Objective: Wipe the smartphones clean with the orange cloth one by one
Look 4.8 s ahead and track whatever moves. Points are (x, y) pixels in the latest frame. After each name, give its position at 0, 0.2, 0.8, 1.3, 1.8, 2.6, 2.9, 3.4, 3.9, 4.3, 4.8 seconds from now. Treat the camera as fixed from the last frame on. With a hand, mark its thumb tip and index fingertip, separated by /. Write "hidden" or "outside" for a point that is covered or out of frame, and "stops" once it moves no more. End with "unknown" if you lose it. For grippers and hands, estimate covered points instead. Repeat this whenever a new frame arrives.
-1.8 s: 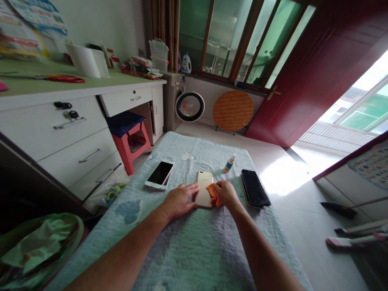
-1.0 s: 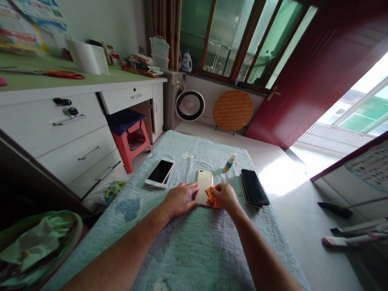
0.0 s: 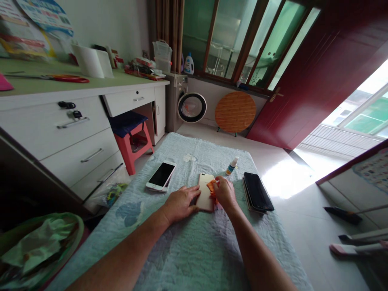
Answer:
orange cloth: (212, 188) (211, 180) (207, 173) (201, 171) (210, 174) (200, 173) (207, 175) (212, 180) (207, 201) (207, 197) (202, 176)
right hand: (215, 182)/(214, 182) (216, 177)/(215, 175) (210, 172)/(207, 172) (204, 170)/(201, 170) (213, 173)/(210, 173) (204, 171)/(200, 172) (211, 174)/(208, 174) (216, 178)/(213, 179) (208, 198)/(208, 201) (208, 190)/(205, 192) (206, 174)/(204, 177)

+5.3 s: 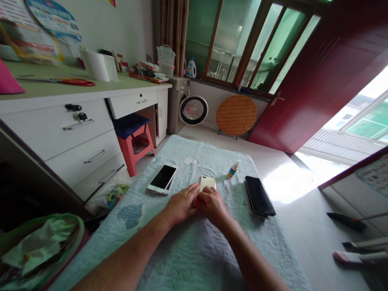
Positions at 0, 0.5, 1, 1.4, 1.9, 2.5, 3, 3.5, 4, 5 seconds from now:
gold-backed smartphone: (207, 189) (207, 189) (207, 189) (207, 189) (207, 194) (208, 193) (205, 185) (202, 190) (204, 185) (264, 186)
orange cloth: (198, 204) (209, 203) (220, 195) (226, 195) (233, 194) stops
left hand: (202, 211)/(201, 188) (202, 212)/(203, 194) (199, 212)/(202, 194) (201, 203)/(201, 191) (202, 202)/(202, 191) (202, 202)/(203, 190) (202, 187)/(206, 189) (201, 195)/(202, 189) (203, 194)/(201, 183) (205, 199)/(205, 189)
right hand: (198, 201)/(198, 206) (209, 200)/(207, 203) (220, 193)/(218, 194) (226, 191)/(226, 195) (216, 197)/(214, 200) (216, 197)/(214, 191) (199, 201)/(203, 185) (193, 208)/(200, 192) (196, 204)/(215, 185) (257, 196)/(270, 188)

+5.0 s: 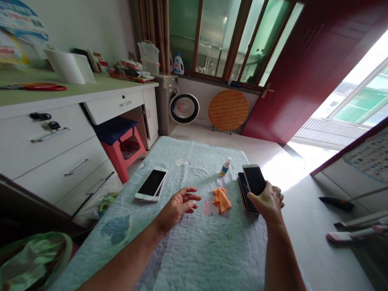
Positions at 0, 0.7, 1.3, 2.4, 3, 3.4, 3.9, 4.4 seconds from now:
gold-backed smartphone: (256, 183) (254, 189) stops
white smartphone: (152, 184) (152, 184) (152, 184) (152, 184) (156, 181) (154, 182) (156, 179) (188, 194)
left hand: (196, 202)/(196, 192) (197, 205)/(197, 192) (197, 206)/(197, 193) (197, 205)/(198, 195) (164, 186)/(151, 173) (159, 185)/(149, 176) (157, 183)/(151, 170) (182, 189)/(184, 180)
right hand: (251, 192)/(263, 183) (249, 194)/(260, 192) (245, 191)/(261, 189) (246, 194)/(260, 187) (219, 193)/(221, 182) (219, 195)/(219, 191) (217, 193)/(217, 195) (218, 195)/(221, 191)

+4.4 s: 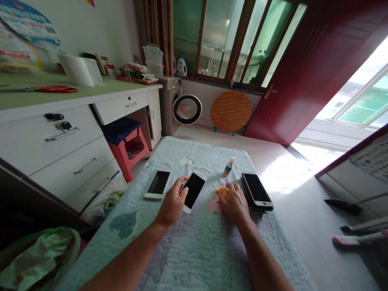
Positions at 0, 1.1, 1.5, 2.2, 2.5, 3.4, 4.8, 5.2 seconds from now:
orange cloth: (222, 192) (212, 187) (205, 197) (213, 188) (214, 189) (212, 187) (206, 184) (210, 183)
white smartphone: (192, 192) (204, 203) stops
left hand: (186, 187)/(188, 178) (209, 223)/(202, 198) (210, 214)/(202, 198) (185, 194)/(187, 191) (204, 219)/(200, 197) (208, 218)/(202, 200) (210, 218)/(208, 210) (210, 217)/(208, 209)
right hand: (222, 193)/(224, 190) (214, 191)/(212, 191) (210, 203)/(204, 204) (215, 191)/(211, 190) (215, 192)/(210, 190) (214, 190)/(210, 190) (208, 188)/(202, 186) (211, 187)/(207, 185)

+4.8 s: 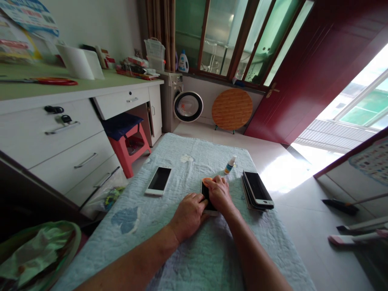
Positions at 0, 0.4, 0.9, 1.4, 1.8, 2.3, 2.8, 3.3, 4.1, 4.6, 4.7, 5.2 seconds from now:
orange cloth: (207, 181) (212, 180) (206, 181) (213, 181) (217, 183) (217, 194) (218, 200) (214, 183) (210, 205) (209, 183) (206, 186) (213, 208)
left hand: (211, 215)/(209, 207) (211, 214)/(209, 206) (211, 214)/(209, 207) (210, 216)/(209, 206) (209, 216)/(209, 206) (212, 216)/(208, 205) (210, 216)/(209, 205) (208, 215)/(208, 207) (209, 215)/(207, 203) (206, 213)/(207, 200) stops
right hand: (209, 185)/(203, 183) (212, 185)/(208, 183) (205, 185)/(202, 183) (213, 183)/(210, 183) (216, 185)/(215, 185) (220, 196)/(217, 199) (220, 200)/(220, 208) (215, 185)/(211, 186) (213, 207)/(208, 211) (209, 188)/(205, 188) (206, 192)/(202, 192) (219, 210)/(211, 216)

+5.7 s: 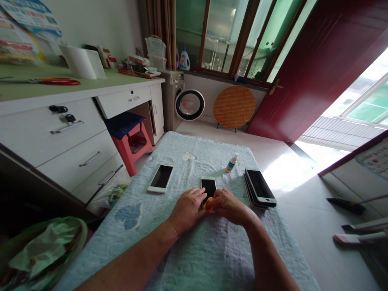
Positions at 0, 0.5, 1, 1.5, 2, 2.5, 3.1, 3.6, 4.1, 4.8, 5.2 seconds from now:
orange cloth: (209, 205) (218, 193) (215, 183) (223, 206) (226, 212) (217, 189) (212, 175) (202, 175) (209, 176) (200, 177) (200, 187)
left hand: (211, 211)/(208, 196) (209, 213)/(209, 196) (208, 213)/(209, 196) (208, 213)/(208, 196) (207, 212)/(208, 196) (208, 212)/(208, 196) (210, 212)/(211, 196) (211, 212)/(210, 196) (210, 212)/(209, 198) (213, 210)/(212, 204) (211, 211)/(212, 203)
right hand: (214, 208)/(208, 215) (220, 194)/(220, 203) (217, 182)/(213, 185) (222, 202)/(222, 209) (224, 207)/(224, 214) (217, 186)/(214, 190) (212, 176)/(210, 177) (203, 175)/(203, 176) (209, 175)/(210, 176) (203, 177)/(199, 177) (201, 184)/(198, 187)

